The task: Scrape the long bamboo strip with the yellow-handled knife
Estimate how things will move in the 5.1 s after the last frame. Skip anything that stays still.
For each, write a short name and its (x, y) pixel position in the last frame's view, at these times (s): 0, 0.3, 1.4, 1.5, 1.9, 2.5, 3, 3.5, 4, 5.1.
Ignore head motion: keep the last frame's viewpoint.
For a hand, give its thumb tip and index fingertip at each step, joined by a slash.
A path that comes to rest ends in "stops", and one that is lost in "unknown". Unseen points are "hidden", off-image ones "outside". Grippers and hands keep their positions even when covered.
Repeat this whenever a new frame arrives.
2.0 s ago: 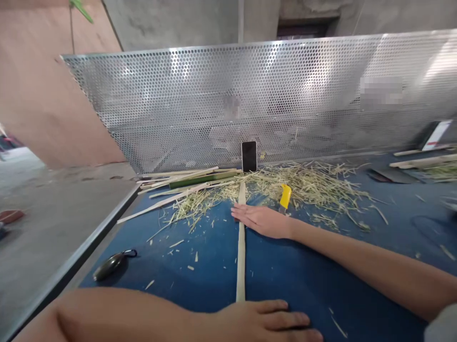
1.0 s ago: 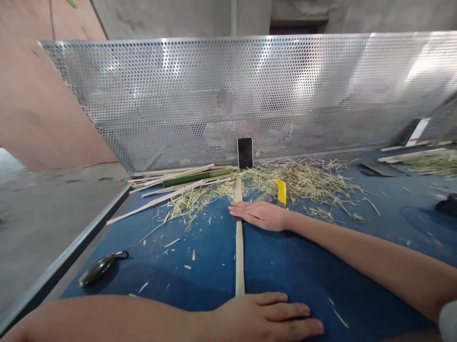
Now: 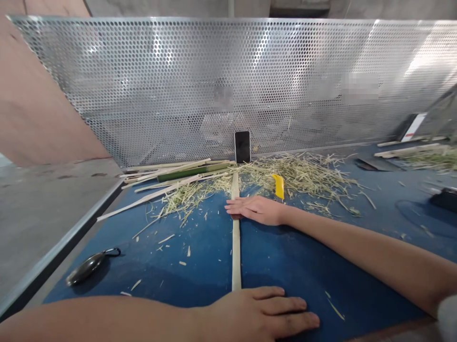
right hand: (238, 210)/(223, 212) (240, 214)/(223, 217) (237, 210)/(222, 211) (237, 210)/(222, 213) (237, 206)/(223, 206) (237, 210)/(222, 214) (236, 204)/(223, 202) (237, 208)/(224, 211) (238, 207)/(225, 211) (236, 205)/(224, 204)

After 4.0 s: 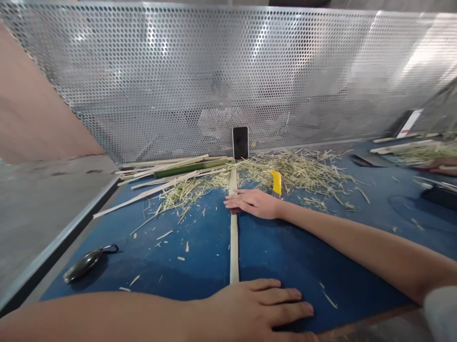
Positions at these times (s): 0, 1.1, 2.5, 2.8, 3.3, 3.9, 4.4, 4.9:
yellow-handled utility knife: (277, 185) (277, 185) (277, 185) (277, 185) (277, 185) (277, 185) (278, 191) (285, 195)
right hand: (236, 203)/(223, 207) (234, 201)/(222, 200) (236, 207)/(222, 210) (236, 207)/(223, 210) (235, 200)/(223, 197) (244, 192)/(235, 188) (280, 191)/(275, 188) (272, 187)/(282, 187)

